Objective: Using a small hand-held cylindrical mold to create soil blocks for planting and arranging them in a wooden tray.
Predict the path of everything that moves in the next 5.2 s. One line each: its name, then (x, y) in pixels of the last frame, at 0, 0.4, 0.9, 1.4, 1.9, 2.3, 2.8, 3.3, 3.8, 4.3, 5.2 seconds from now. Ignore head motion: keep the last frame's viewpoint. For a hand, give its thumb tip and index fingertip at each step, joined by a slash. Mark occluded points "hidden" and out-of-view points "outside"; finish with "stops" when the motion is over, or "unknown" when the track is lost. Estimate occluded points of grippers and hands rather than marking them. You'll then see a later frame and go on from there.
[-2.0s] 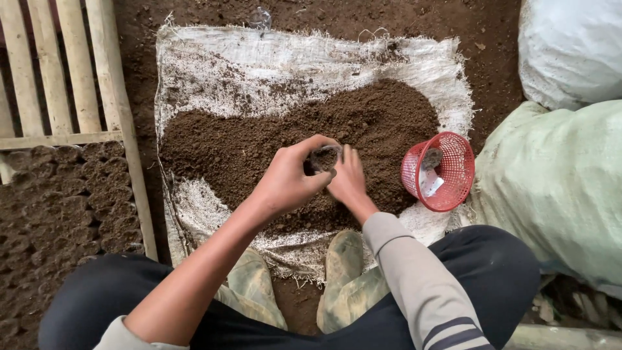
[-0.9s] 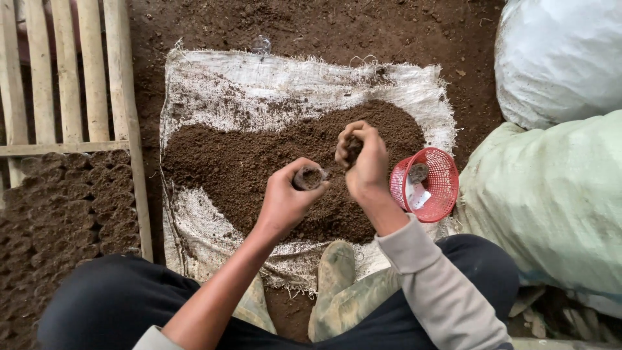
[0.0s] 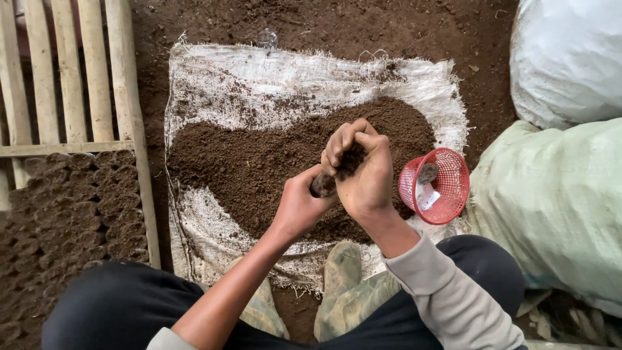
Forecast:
small clear cylindrical soil mold: (323, 184) (324, 180) (327, 179) (319, 167) (317, 169) (318, 168) (322, 170) (321, 170) (316, 167) (325, 162) (318, 166)
left hand: (339, 190)/(335, 185) (341, 186)/(338, 184) (343, 191)/(344, 177) (341, 175)/(337, 159) (336, 176)/(334, 166) (340, 177)/(338, 163) (343, 179)/(339, 166) (343, 179)/(341, 167) (337, 176)/(337, 167) (340, 180)/(336, 149) (343, 177)/(344, 160)
right hand: (357, 133)/(350, 147) (364, 133)/(357, 154) (378, 136)/(364, 154) (357, 165)/(338, 147) (344, 180)/(324, 165) (348, 180)/(330, 167) (348, 176)/(333, 163) (353, 180)/(330, 163) (342, 175)/(327, 161) (341, 149)/(340, 159) (353, 178)/(325, 166)

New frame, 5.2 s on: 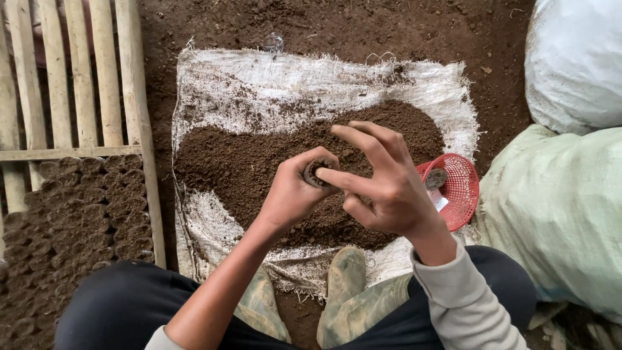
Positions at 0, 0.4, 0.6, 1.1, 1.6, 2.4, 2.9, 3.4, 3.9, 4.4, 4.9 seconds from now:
small clear cylindrical soil mold: (317, 174) (318, 175) (318, 175) (322, 177) (318, 175) (316, 177) (318, 174) (316, 172) (329, 179) (343, 181) (335, 181)
left hand: (343, 185)/(344, 169) (343, 185)/(342, 176) (343, 188)/(342, 171) (346, 195)/(344, 180) (340, 188)/(342, 179) (340, 188)/(341, 179) (339, 186)/(339, 178) (334, 188)/(337, 175) (345, 190)/(349, 172) (358, 199)/(361, 184) (352, 185)/(354, 174)
right hand: (351, 188)/(323, 175) (345, 192)/(322, 171) (347, 190)/(324, 172) (346, 198)/(322, 179) (341, 192)/(320, 173) (341, 188)/(321, 169) (340, 189)/(321, 172) (332, 182)/(325, 172) (343, 169)/(344, 171) (353, 169)/(364, 150) (318, 199)/(324, 181)

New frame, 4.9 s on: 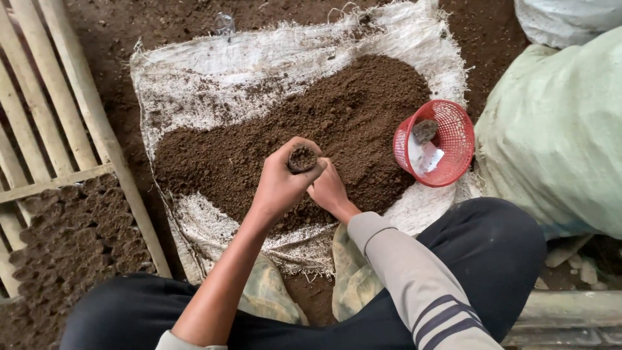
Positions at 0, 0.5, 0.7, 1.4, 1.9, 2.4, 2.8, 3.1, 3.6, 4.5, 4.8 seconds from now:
small clear cylindrical soil mold: (301, 159) (294, 156) (297, 157) (289, 161) (290, 158) (280, 157) (283, 157) (287, 157) (286, 156) (283, 150) (276, 148)
left hand: (320, 160)/(320, 148) (318, 165)/(316, 151) (318, 171)/(313, 155) (306, 173)/(304, 162) (305, 173)/(304, 156) (305, 173)/(302, 155) (305, 164)/(302, 151) (310, 170)/(294, 128) (303, 168)/(302, 148) (295, 166)/(299, 137) (289, 162)/(286, 132)
right hand: (307, 179)/(310, 159) (313, 142)/(309, 148) (330, 112)/(324, 122) (297, 102)/(288, 109) (299, 105)/(291, 114) (304, 164)/(280, 145) (302, 177)/(285, 149) (294, 180)/(275, 137) (288, 192)/(263, 157) (318, 148)/(315, 118) (304, 175)/(310, 152)

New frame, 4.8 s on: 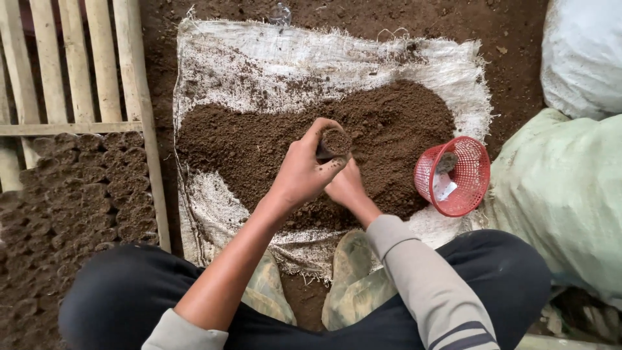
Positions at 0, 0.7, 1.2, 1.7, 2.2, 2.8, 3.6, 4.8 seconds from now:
small clear cylindrical soil mold: (332, 144) (335, 143) (333, 151) (331, 152) (332, 152) (337, 149) (337, 148) (318, 175)
left hand: (342, 160)/(345, 131) (342, 160)/(348, 128) (342, 166)/(347, 140) (344, 164)/(346, 141) (350, 169)/(342, 131) (351, 168)/(346, 128) (359, 168)/(351, 138) (322, 196)/(330, 161)
right hand: (325, 177)/(334, 155) (343, 174)/(344, 170) (347, 156)/(336, 138) (343, 157)/(334, 138) (347, 180)/(337, 136) (355, 175)/(351, 125) (352, 184)/(345, 133) (427, 206)/(417, 149)

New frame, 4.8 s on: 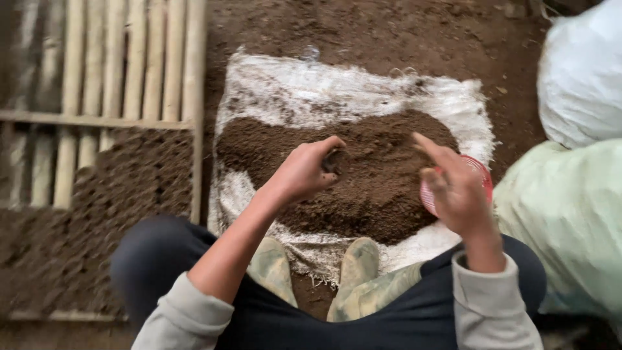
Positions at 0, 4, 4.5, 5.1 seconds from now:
small clear cylindrical soil mold: (333, 160) (68, 212) (59, 208) (55, 204)
left hand: (336, 178)/(344, 150) (82, 213)/(76, 204) (70, 204)/(72, 199) (66, 190)/(63, 185)

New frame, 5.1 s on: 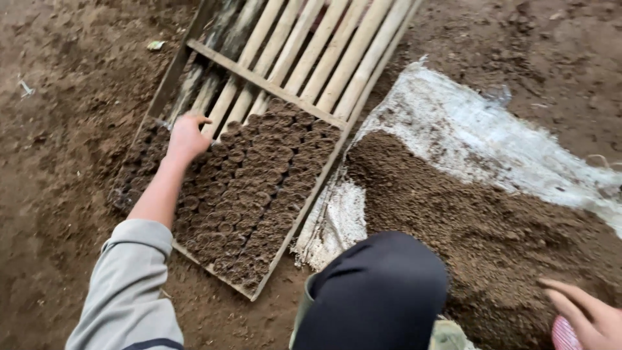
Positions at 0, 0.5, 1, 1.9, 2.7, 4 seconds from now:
left hand: (212, 127)/(211, 121) (485, 137)/(470, 116) (597, 186)/(600, 174) (578, 211)/outside (506, 187)/(496, 172) (517, 185)/(518, 217)
right hand: (550, 295)/(539, 283) (542, 244)/(538, 221) (501, 259)/(501, 247) (517, 239)/(516, 217) (616, 290)/(581, 245) outside/(564, 234)

